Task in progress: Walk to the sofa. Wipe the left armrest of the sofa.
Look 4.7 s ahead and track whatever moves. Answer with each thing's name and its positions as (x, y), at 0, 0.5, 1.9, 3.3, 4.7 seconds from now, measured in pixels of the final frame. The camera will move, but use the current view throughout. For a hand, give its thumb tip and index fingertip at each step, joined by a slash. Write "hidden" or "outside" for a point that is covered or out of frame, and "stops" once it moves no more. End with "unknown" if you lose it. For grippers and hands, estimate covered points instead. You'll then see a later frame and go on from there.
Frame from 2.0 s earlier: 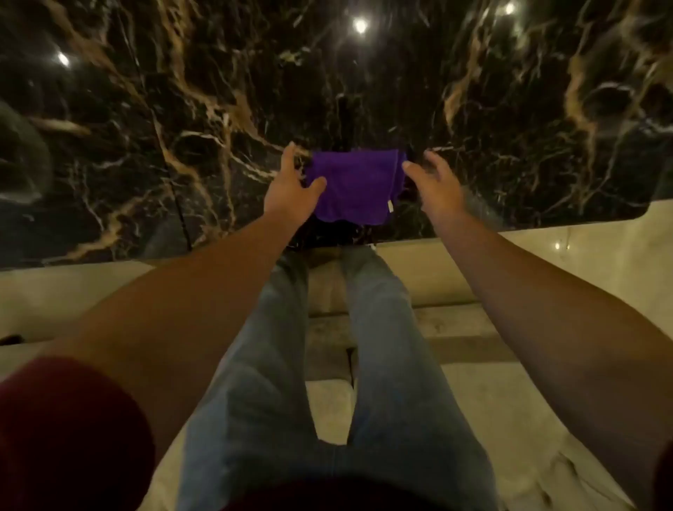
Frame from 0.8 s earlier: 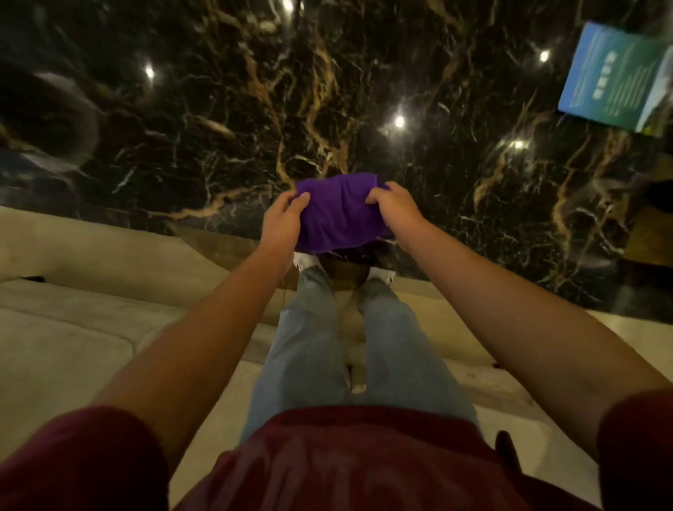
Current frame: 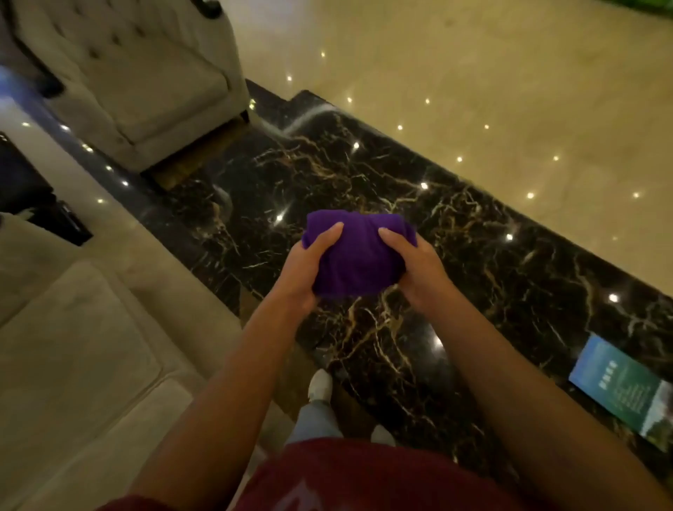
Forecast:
purple cloth: (357, 253) (266, 265) outside hidden hidden
left hand: (342, 230)/(343, 229) (187, 244)/(216, 234) outside unknown
right hand: (376, 234)/(382, 226) (291, 242)/(294, 217) outside unknown

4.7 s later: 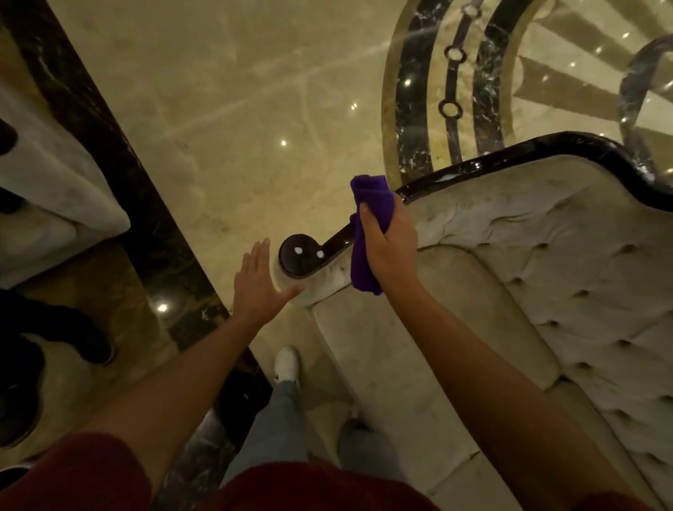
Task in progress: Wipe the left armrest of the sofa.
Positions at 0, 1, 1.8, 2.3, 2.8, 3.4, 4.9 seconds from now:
purple cloth: (370, 233) (311, 243) (354, 227) (362, 210) (412, 185) (437, 179) (510, 157)
left hand: (303, 284)/(263, 243) (312, 286)/(276, 247) (319, 276)/(288, 244) (337, 250)/(313, 221) (373, 197)/(353, 178) (384, 194)/(365, 189) (453, 186)/(439, 159)
right hand: (366, 206)/(370, 200) (287, 239)/(291, 220) (336, 220)/(344, 216) (351, 211)/(361, 197) (398, 176)/(404, 157) (419, 166)/(420, 174) (483, 143)/(488, 151)

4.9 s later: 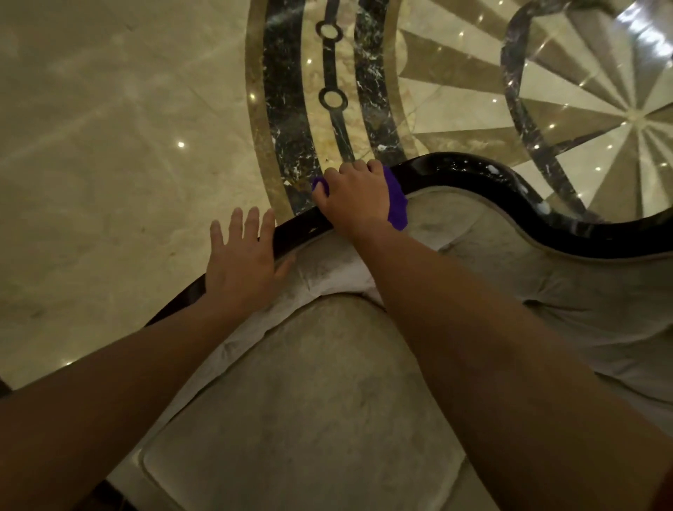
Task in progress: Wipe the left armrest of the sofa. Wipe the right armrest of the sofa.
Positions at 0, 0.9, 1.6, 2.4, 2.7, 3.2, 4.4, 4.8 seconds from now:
purple cloth: (368, 196) (490, 189) (536, 223) outside outside (650, 263) outside outside
left hand: (291, 255)/(264, 211) (371, 216)/(341, 173) (479, 169)/(472, 146) (485, 172)/(462, 151) (488, 173)/(464, 149) (588, 209)/(557, 201) unknown
right hand: (323, 181)/(338, 187) (490, 138)/(489, 157) (542, 171)/(537, 183) (651, 228)/(640, 204) outside (650, 178)/(657, 175) unknown

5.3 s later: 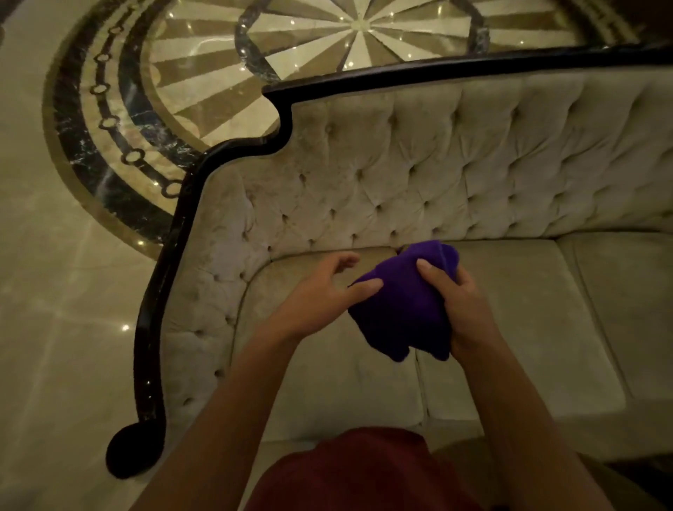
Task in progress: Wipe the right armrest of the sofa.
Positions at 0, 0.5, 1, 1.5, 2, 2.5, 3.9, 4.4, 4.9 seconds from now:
purple cloth: (407, 301) (546, 423) outside outside outside outside outside outside outside
left hand: (381, 279)/(365, 258) (573, 400)/(565, 380) outside outside outside outside outside outside outside
right hand: (417, 263)/(415, 257) (602, 376)/(593, 367) outside outside outside outside outside outside outside

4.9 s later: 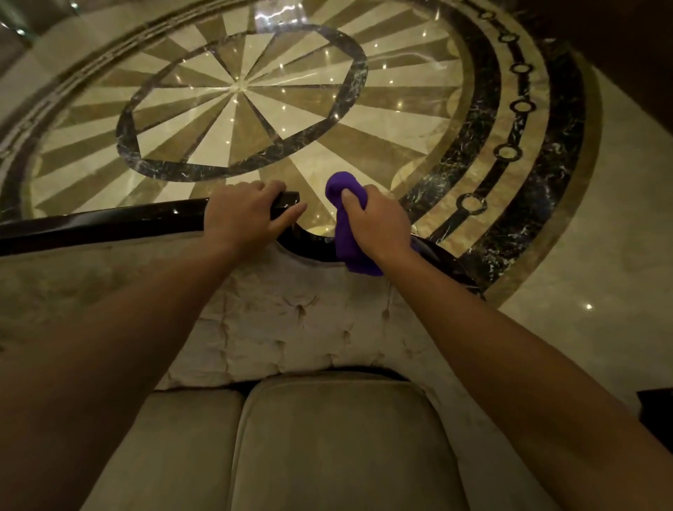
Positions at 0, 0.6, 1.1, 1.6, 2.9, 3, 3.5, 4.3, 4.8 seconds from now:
purple cloth: (354, 225) (365, 241) (416, 252) (387, 243) (483, 331) (488, 343) (506, 369) (523, 402) (536, 426)
left hand: (303, 203)/(277, 191) (288, 185)/(266, 197) (286, 184)/(265, 199) (284, 183)/(265, 196) (463, 276)/(445, 244) (465, 279)/(444, 244) (471, 284)/(441, 245) (500, 322)/(479, 276) (509, 358)/(499, 318)
right hand: (349, 188)/(357, 203) (321, 227)/(335, 232) (393, 219)/(402, 222) (345, 226)/(354, 220) (476, 305)/(496, 290) (485, 314)/(502, 300) (489, 325)/(512, 316) (492, 376)/(514, 353) (506, 396)/(526, 376)

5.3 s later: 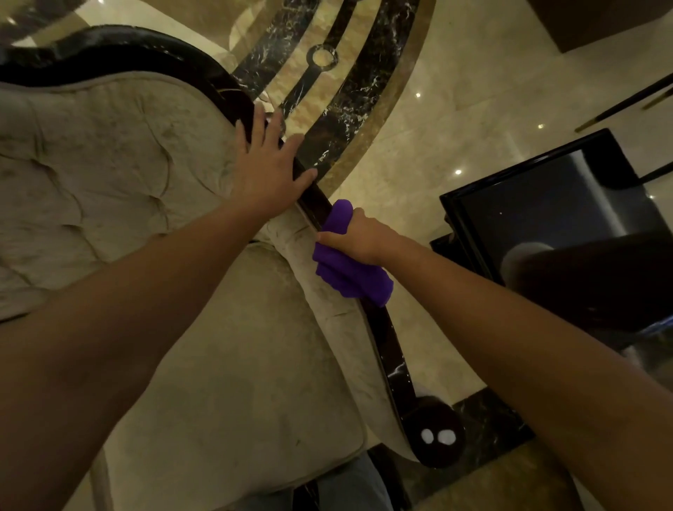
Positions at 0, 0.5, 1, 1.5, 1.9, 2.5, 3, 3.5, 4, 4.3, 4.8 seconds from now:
purple cloth: (348, 258) (357, 271) (375, 312) (397, 383) (410, 395) (418, 401) (426, 412) (430, 428) (442, 424) (452, 438) outside
left hand: (314, 173)/(298, 141) (332, 191)/(307, 172) (356, 229)/(340, 200) (374, 266)/(358, 227) (396, 323)/(387, 283) (404, 326)/(385, 284) (401, 324)/(381, 280) (401, 324)/(385, 285) (399, 323)/(384, 285) (400, 323)/(385, 286) (400, 321)/(386, 275)
right hand: (317, 234)/(354, 213) (328, 251)/(361, 226) (349, 293)/(385, 269) (377, 374)/(418, 347) (380, 385)/(421, 351) (387, 389)/(410, 355) (390, 401)/(411, 366) (398, 422)/(412, 376) (429, 410)/(450, 377) (448, 418)/(463, 393) (480, 499)/(498, 485)

